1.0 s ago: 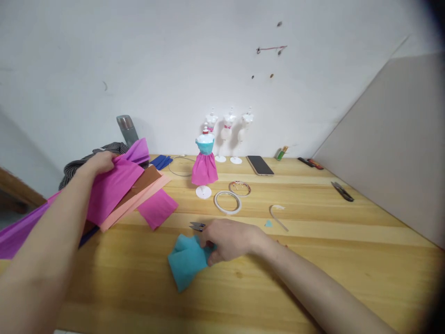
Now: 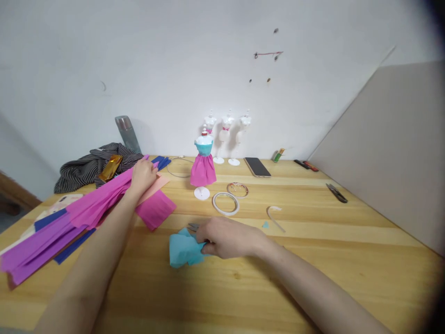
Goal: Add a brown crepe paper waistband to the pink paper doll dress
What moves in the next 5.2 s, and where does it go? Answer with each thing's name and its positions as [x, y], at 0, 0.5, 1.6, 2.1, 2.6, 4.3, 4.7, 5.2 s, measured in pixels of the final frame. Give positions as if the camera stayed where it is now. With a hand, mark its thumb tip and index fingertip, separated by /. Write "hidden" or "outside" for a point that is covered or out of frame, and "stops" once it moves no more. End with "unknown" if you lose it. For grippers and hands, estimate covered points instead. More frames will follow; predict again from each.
brown crepe paper sheet: hidden hidden [146, 168] [157, 216] [189, 223] [166, 210] [166, 221] [174, 246]
teal crepe paper piece: [188, 249] [188, 249] [184, 250] [184, 250] [184, 250] [196, 247] [191, 224] [183, 187]
blue thread snips: [196, 228] [199, 228] [208, 232] [215, 235] [215, 235] [199, 230] [211, 215] [233, 189]
bunch of pink, purple and blue crepe paper sheets: [92, 206] [89, 213] [109, 207] stops
right hand: [207, 250]/[212, 254] [208, 254]/[212, 257] [200, 247]/[200, 246] [219, 184]/[209, 193] [224, 213]/[214, 206] [198, 238]/[193, 235] unknown

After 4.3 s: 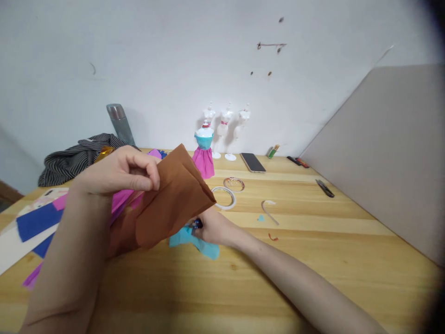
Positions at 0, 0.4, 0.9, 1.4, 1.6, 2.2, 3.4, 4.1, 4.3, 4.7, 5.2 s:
brown crepe paper sheet: [165, 204] [163, 217] [172, 241] [170, 243] [171, 241] [173, 232] [177, 229] stops
teal crepe paper piece: [195, 241] [188, 212] [180, 174] stops
blue thread snips: [197, 224] [211, 210] [236, 183] [229, 194] [235, 191] [248, 199] [240, 204] [236, 203] stops
left hand: [155, 186]/[149, 191] [161, 197]/[152, 203] [214, 226]/[206, 229] [205, 233]/[203, 233] [203, 222]/[202, 223] [210, 215]/[209, 211] [213, 208]/[207, 209] stops

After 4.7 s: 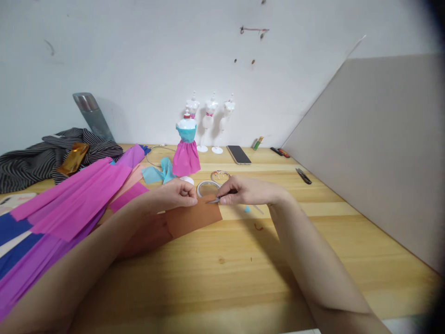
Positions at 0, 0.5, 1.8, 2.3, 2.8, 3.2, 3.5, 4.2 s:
blue thread snips: [219, 199] [219, 199] [219, 198] [219, 198] [219, 197] [219, 197] [218, 197] [228, 192]

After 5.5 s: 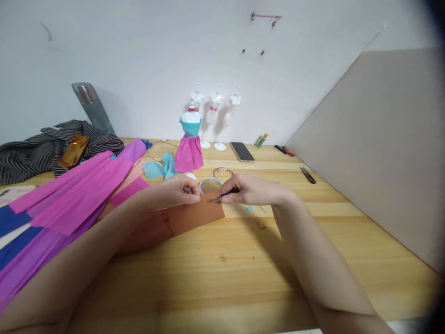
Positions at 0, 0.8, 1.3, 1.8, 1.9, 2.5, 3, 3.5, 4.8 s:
blue thread snips: [222, 197] [221, 197] [230, 192] [224, 195] [223, 196] [216, 197] stops
right hand: [220, 203]/[231, 209] [220, 203]/[233, 206] [232, 199]/[235, 200] [223, 201]/[224, 203] [224, 201]/[225, 205] [218, 202]/[216, 206] [215, 202]/[217, 208] stops

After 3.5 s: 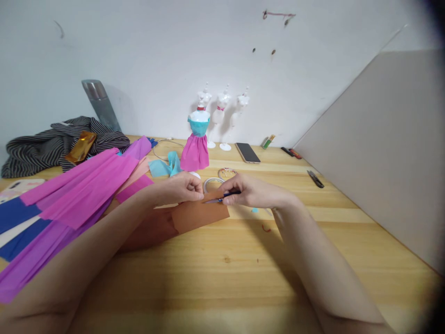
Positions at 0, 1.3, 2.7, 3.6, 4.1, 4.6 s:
right hand: [222, 203]/[223, 207] [221, 205]/[219, 208] [215, 206]/[223, 208] [214, 207]/[214, 210] [215, 204]/[207, 207] [215, 206]/[207, 207]

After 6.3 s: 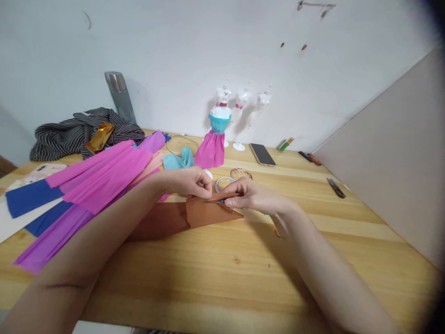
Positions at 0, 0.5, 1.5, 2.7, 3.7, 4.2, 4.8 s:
blue thread snips: [222, 201] [223, 201] [232, 205] [215, 203] stops
right hand: [224, 207]/[225, 214] [224, 207]/[224, 211] [233, 214]/[227, 215] [215, 210]/[215, 214] [217, 211]/[220, 217] [217, 213]/[215, 215] [218, 211]/[219, 214]

